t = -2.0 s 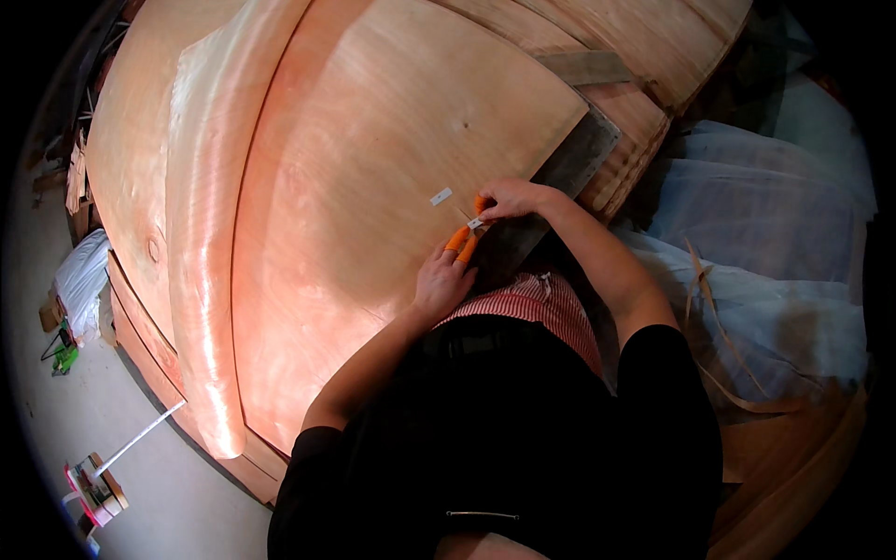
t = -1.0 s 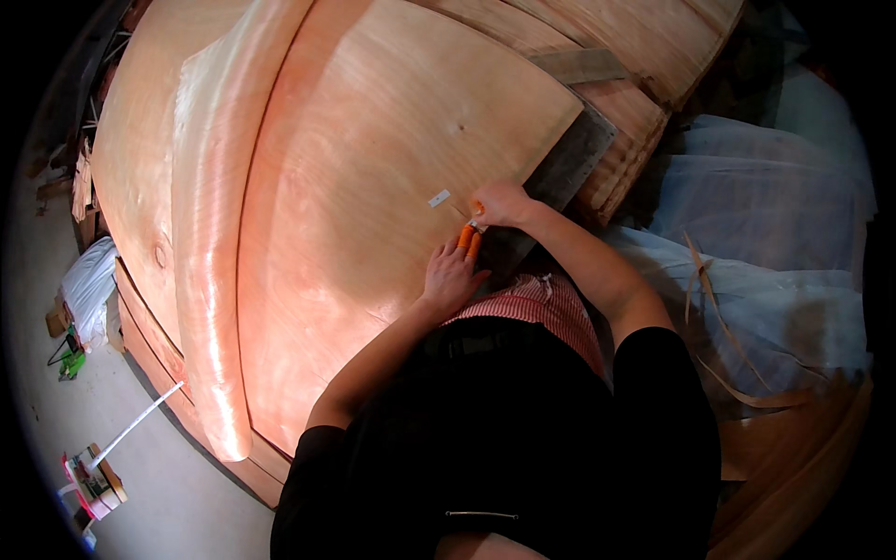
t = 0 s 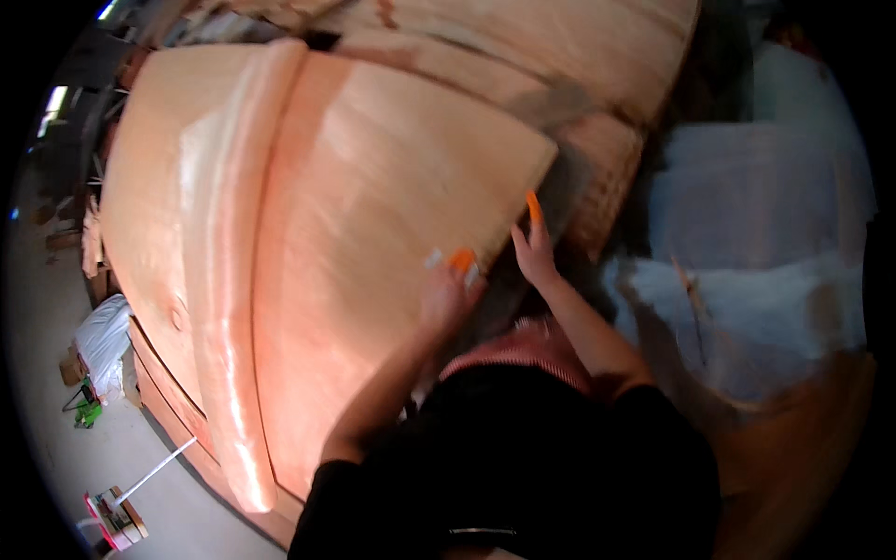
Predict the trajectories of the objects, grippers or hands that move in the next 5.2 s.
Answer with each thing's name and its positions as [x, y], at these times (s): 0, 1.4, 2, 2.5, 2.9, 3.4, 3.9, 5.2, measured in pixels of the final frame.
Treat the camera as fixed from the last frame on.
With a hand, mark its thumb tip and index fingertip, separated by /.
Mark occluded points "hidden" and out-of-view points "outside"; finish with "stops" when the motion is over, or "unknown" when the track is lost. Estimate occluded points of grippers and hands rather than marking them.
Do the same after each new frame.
long white tape strip: [157, 469] [157, 469] [157, 469] [157, 469] [157, 469] [157, 469] [157, 469] [131, 453]
thin wood veneer sheet: [371, 238] [345, 316] [345, 303] [349, 293] [340, 289] [331, 289] [337, 296] [324, 352]
left hand: [481, 288]/[469, 260] [374, 308]/[384, 306] [430, 321]/[404, 295] [435, 323]/[413, 297] [431, 322]/[411, 297] [419, 374]/[385, 352] [427, 373]/[395, 351] [136, 473]/[133, 463]
right hand: [511, 233]/[529, 200] [431, 314]/[419, 301] [435, 305]/[425, 278] [422, 292]/[420, 272] [418, 284]/[415, 266] [452, 311]/[449, 262] [517, 241]/[522, 229] [454, 318]/[447, 309]

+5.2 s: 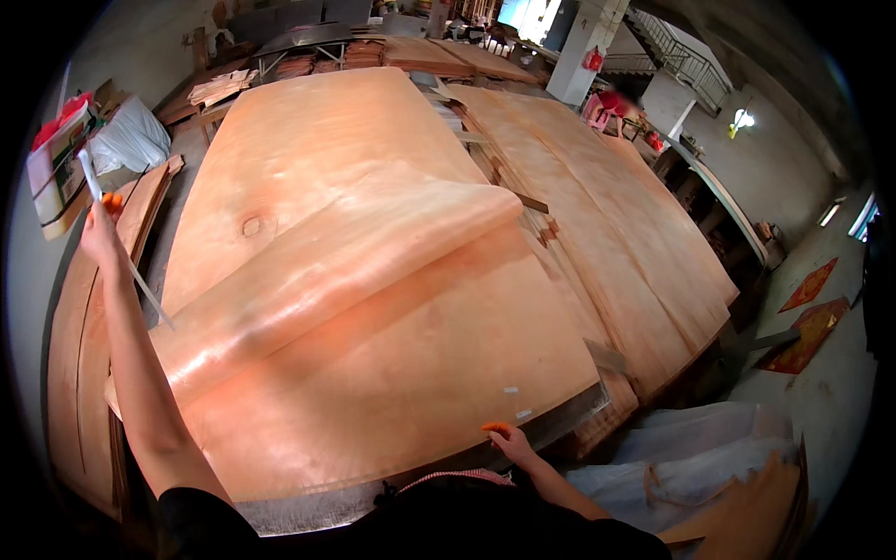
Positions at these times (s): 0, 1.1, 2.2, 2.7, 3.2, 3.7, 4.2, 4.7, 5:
long white tape strip: [101, 203] [372, 313] [428, 449] [432, 447] [433, 448] [430, 449] [437, 448] [436, 442] [440, 440]
left hand: [84, 214]/[93, 208] [408, 311]/[426, 303] [400, 480]/[391, 451] [416, 482]/[417, 458] [420, 481]/[418, 455] [425, 482]/[426, 457] [425, 480]/[422, 454] [424, 482]/[423, 451] [429, 479]/[422, 459]
right hand: [485, 432]/[480, 426] [429, 356]/[433, 316] [451, 438]/[453, 437] [450, 442]/[452, 440] [448, 443]/[450, 443] [442, 445]/[445, 441] [448, 445]/[452, 441] [447, 432]/[447, 428] [452, 424]/[452, 422]

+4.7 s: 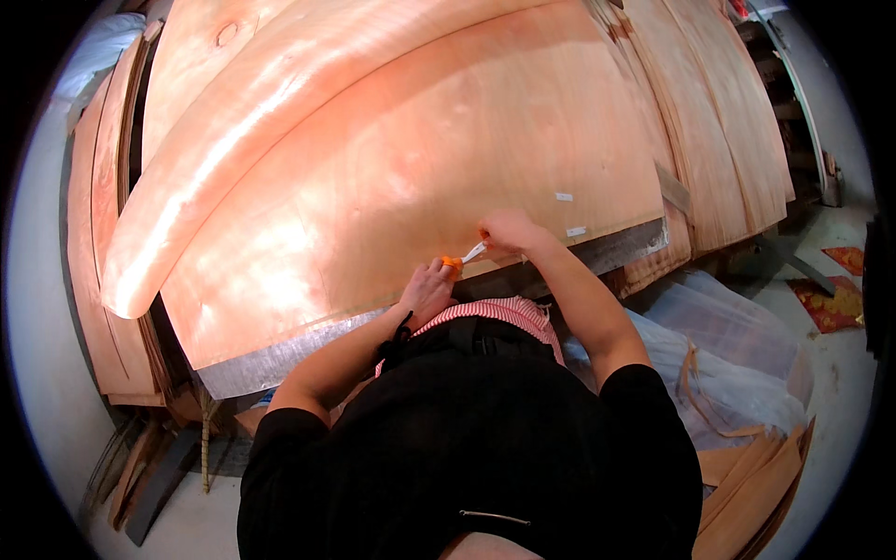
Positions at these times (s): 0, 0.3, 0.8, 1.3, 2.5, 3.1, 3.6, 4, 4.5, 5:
long white tape strip: [473, 253] [477, 251] [453, 220] [459, 222] [334, 247] [346, 241] [382, 180] [403, 210] [407, 229] [385, 261]
left hand: [454, 303]/[456, 264] [459, 301]/[454, 275] [455, 290]/[456, 263] [458, 260]/[445, 225] [346, 280]/[302, 262] [364, 269]/[324, 245] [362, 270]/[327, 245] [356, 269]/[325, 244] [351, 269]/[321, 247] [349, 288]/[328, 253]
right hand: [488, 244]/[488, 239] [495, 234]/[496, 232] [469, 223]/[468, 226] [464, 224]/[466, 226] [345, 245]/[349, 247] [358, 237]/[362, 234] [392, 187]/[394, 187] [421, 220]/[416, 214] [429, 237]/[419, 235] [403, 268]/[396, 267]

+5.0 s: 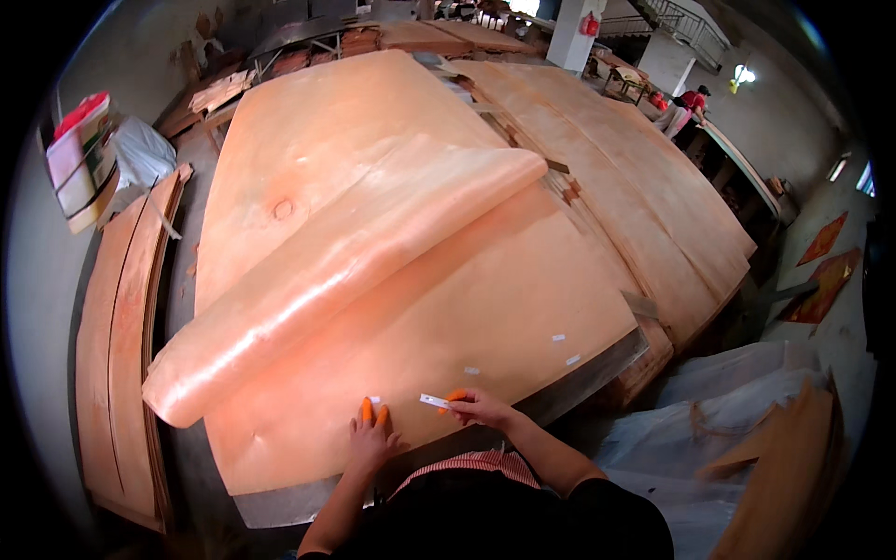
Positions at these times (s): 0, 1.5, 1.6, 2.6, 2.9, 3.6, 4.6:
long white tape strip: [435, 402] [417, 424] [429, 412] [250, 473] [259, 472] [239, 433] [328, 421]
left hand: [399, 434]/[379, 406] [422, 467]/[401, 434] [423, 467]/[403, 434] [265, 485]/[240, 483] [271, 485]/[246, 479] [241, 467]/[230, 466] [256, 448]/[236, 440]
right hand: [451, 405]/[444, 407] [434, 412]/[437, 409] [439, 403]/[442, 400] [259, 468]/[261, 469] [268, 467]/[270, 464] [248, 434]/[253, 436] [332, 424]/[335, 430]

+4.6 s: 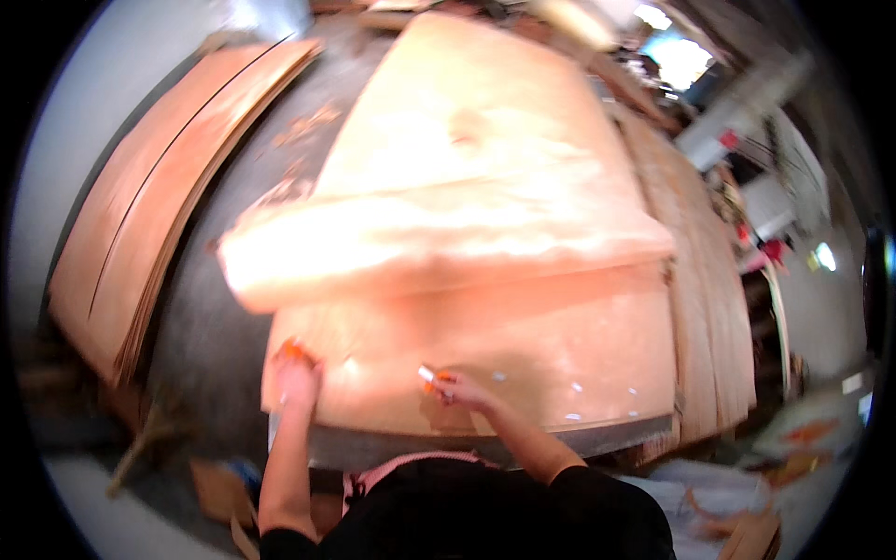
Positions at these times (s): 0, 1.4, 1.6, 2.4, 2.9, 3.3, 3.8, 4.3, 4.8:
long white tape strip: [428, 375] [484, 381] [485, 380] [484, 377] [489, 378] [521, 393] [552, 419] [534, 418] [535, 426]
thin wood veneer sheet: hidden [468, 255] [464, 251] [456, 283] [464, 297] [485, 303] [504, 291] [498, 291] [503, 332]
curled bundle of veneer sheets: [455, 238] [455, 238] [451, 231] [450, 241] [453, 235] [434, 235] [458, 213] [453, 210] [471, 225]
left hand: [319, 365]/[299, 346] [333, 304]/[314, 276] [350, 288]/[335, 241] [351, 337]/[342, 301] [333, 348]/[315, 345] [410, 350]/[407, 310] [405, 255]/[402, 205] [416, 248]/[428, 204] [440, 277]/[436, 237]
right hand: [434, 380]/[430, 387] [487, 384]/[482, 388] [487, 383]/[481, 386] [487, 382]/[479, 386] [490, 383]/[481, 386] [522, 402]/[511, 403] [552, 429]/[542, 430] [535, 426]/[524, 427] [535, 437]/[525, 438]

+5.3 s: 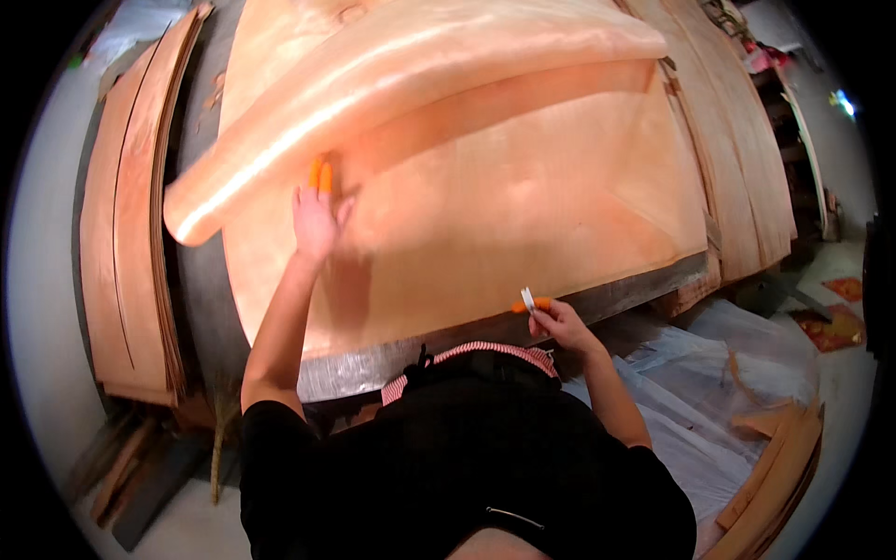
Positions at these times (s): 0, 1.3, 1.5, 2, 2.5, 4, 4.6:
long white tape strip: [528, 300] [422, 308] [413, 299] [422, 291] [418, 292] [417, 291] [428, 288]
left hand: [348, 203]/[325, 167] [414, 309]/[417, 304] [407, 302]/[409, 302] [431, 323]/[413, 298] unknown
right hand: [533, 312]/[520, 308] [426, 310]/[433, 307] [425, 300]/[430, 297] [426, 290]/[433, 290] [429, 290]/[435, 288] [430, 289]/[436, 286] [437, 289]/[443, 290]

